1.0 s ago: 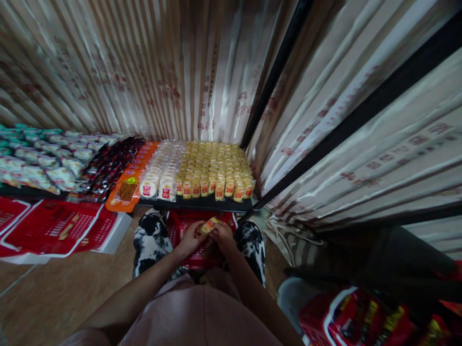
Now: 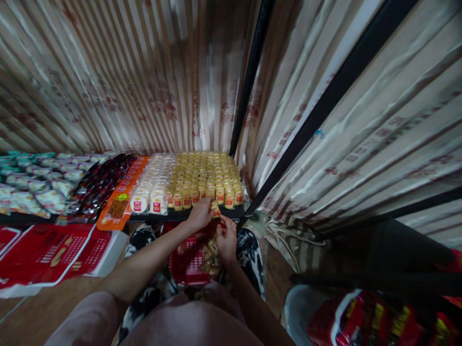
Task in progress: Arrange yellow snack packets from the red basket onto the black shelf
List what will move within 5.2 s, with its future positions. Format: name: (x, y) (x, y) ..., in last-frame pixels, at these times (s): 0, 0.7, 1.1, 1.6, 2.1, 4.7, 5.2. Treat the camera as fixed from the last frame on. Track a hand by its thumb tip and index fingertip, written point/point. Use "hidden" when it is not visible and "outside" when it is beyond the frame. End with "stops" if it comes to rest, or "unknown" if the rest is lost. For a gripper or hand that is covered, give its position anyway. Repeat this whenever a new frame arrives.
yellow snack packet: (214, 208) (220, 198) stops
left hand: (213, 211)/(215, 200) (218, 202)/(222, 193) (215, 204)/(218, 196) (213, 208)/(215, 199) (216, 210)/(221, 201) unknown
right hand: (220, 226)/(219, 216) (222, 218)/(219, 207) (222, 216)/(221, 204) (221, 215)/(220, 202) (226, 217)/(229, 204) unknown

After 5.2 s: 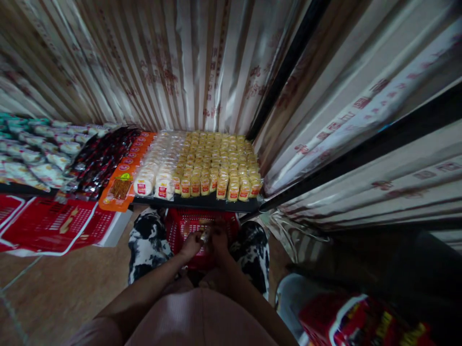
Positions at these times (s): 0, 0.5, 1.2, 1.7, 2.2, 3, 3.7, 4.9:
yellow snack packet: (205, 235) (206, 229) (201, 227) (206, 219) (208, 196) (214, 188) stops
left hand: (201, 242)/(204, 240) (202, 245)/(205, 227) (195, 230)/(199, 224) (204, 219)/(203, 211) (204, 198)/(205, 187) (212, 191)/(212, 181) (216, 194)/(214, 187) (207, 229)/(210, 226)
right hand: (210, 229)/(211, 228) (211, 225)/(214, 223) (207, 232)/(210, 223) (211, 226)/(212, 222) (218, 213)/(219, 202) (224, 207)/(219, 190) (224, 206)/(223, 190) (212, 230)/(208, 228)

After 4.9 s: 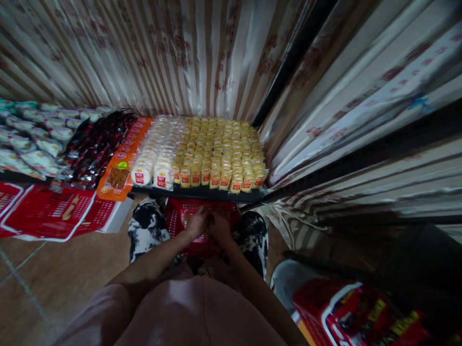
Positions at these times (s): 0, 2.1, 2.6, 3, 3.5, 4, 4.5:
yellow snack packet: hidden hidden hidden (197, 221) (197, 220) (200, 209) (199, 184)

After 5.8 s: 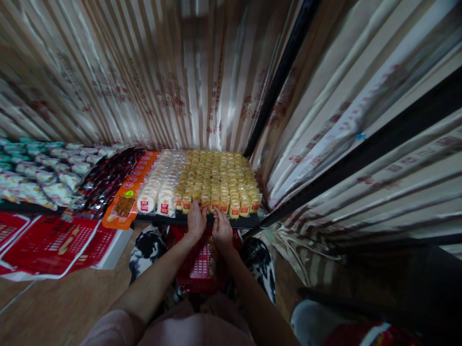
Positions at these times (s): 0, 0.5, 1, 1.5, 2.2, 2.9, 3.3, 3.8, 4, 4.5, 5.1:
left hand: (204, 207)/(202, 202) (205, 205)/(203, 204) (206, 204)/(204, 202) (204, 205)/(202, 204) (203, 209)/(200, 203) (194, 220)/(190, 206) (197, 217)/(191, 205) (196, 218)/(191, 204) (196, 218)/(191, 205) (195, 220)/(193, 207) (207, 220)/(211, 207)
right hand: (217, 220)/(214, 206) (218, 221)/(214, 205) (218, 221)/(214, 207) (221, 222)/(221, 204) (221, 224)/(218, 208) (228, 227)/(230, 212) (229, 224)/(231, 209) (230, 223)/(231, 209) stops

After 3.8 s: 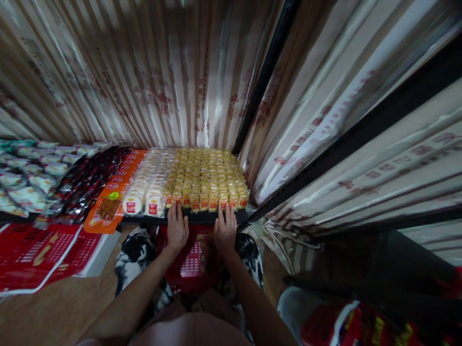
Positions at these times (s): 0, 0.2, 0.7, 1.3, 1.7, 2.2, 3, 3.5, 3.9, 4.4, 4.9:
left hand: (186, 217)/(181, 204) (186, 218)/(181, 204) (184, 220)/(182, 207) (197, 219)/(201, 206) (195, 222)/(203, 210) (206, 218)/(210, 206) (207, 215)/(212, 205) stops
right hand: (220, 221)/(220, 206) (220, 221)/(220, 207) (223, 221)/(223, 208) (223, 221)/(223, 207) (224, 221)/(222, 208) (211, 189)/(209, 179) (179, 168)/(185, 161) (184, 165)/(193, 159) (186, 162)/(196, 156) (192, 159)/(201, 155) (186, 164)/(197, 159)

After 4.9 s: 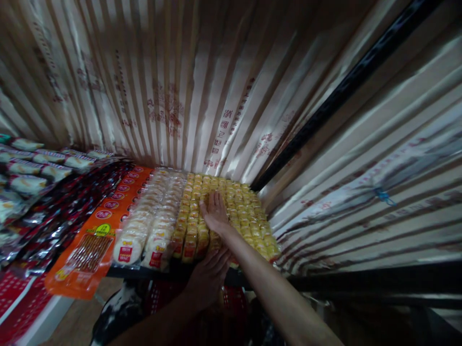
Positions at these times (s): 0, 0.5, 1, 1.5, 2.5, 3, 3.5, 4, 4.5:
left hand: (226, 276)/(233, 260) (225, 276)/(233, 260) (225, 276)/(233, 257) (229, 285)/(239, 269) (235, 286)/(244, 270) (235, 284)/(244, 268) (234, 285)/(244, 267) (241, 298)/(250, 283) (250, 303)/(259, 283)
right hand: (203, 200)/(214, 193) (207, 201)/(216, 194) (208, 198)/(215, 193) (240, 189)/(238, 187) (232, 190)/(229, 189) (229, 187)/(227, 187) (234, 189)/(233, 187) (268, 217)/(260, 207) (262, 218)/(255, 211)

